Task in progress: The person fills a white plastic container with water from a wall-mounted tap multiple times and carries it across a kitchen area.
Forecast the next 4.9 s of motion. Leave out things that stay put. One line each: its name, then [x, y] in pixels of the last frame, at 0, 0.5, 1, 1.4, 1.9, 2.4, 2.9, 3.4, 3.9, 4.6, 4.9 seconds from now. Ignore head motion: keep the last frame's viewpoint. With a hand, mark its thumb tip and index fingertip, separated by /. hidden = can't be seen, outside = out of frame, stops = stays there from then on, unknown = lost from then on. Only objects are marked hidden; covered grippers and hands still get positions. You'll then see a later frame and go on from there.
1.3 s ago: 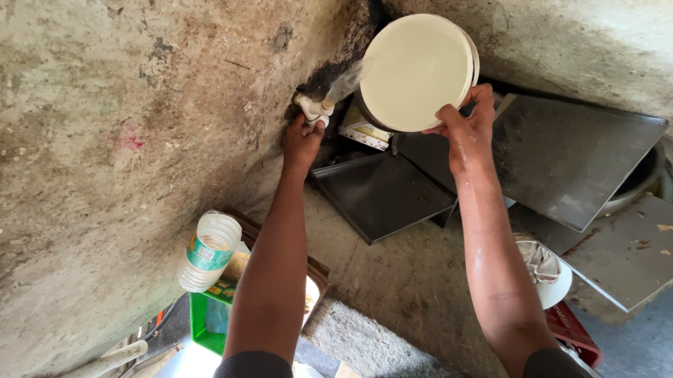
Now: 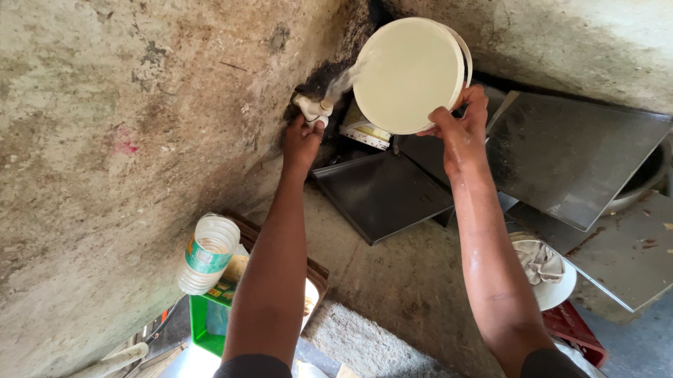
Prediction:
white plastic container: [410, 76] [412, 77] [411, 77] [407, 81] [408, 81] [413, 101] [445, 158] [438, 244] outside outside outside
left hand: [322, 122]/[313, 112] [321, 123]/[314, 113] [322, 123]/[313, 114] [320, 122]/[311, 113] [322, 124]/[313, 117] [326, 116]/[313, 115] [339, 126]/[345, 141] [365, 238]/[372, 236] outside outside outside
right hand: [436, 110]/[456, 99] [438, 112]/[459, 101] [437, 113]/[458, 101] [433, 118]/[456, 99] [432, 119]/[454, 104] [442, 135]/[460, 124] [477, 193]/[501, 179] [491, 292]/[508, 277] outside outside outside

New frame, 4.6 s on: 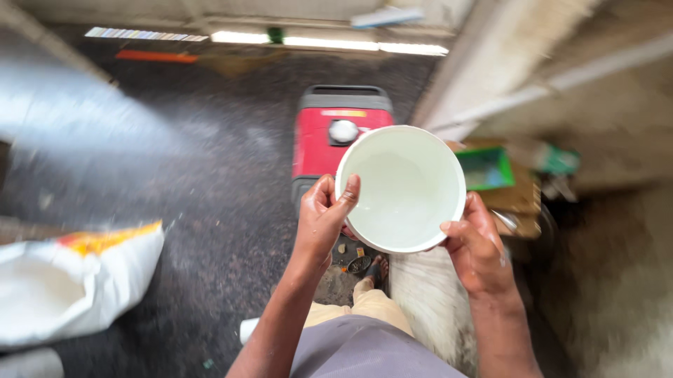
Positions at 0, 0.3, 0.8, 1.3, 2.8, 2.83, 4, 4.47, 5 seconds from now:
white plastic container: [401, 189] [248, 232] [1, 361] outside outside outside hidden hidden hidden
left hand: [354, 177]/[341, 202] [189, 239]/[192, 265] outside outside outside outside unknown
right hand: [450, 223]/[448, 200] [307, 246]/[306, 223] [62, 327]/[63, 313] outside outside outside unknown

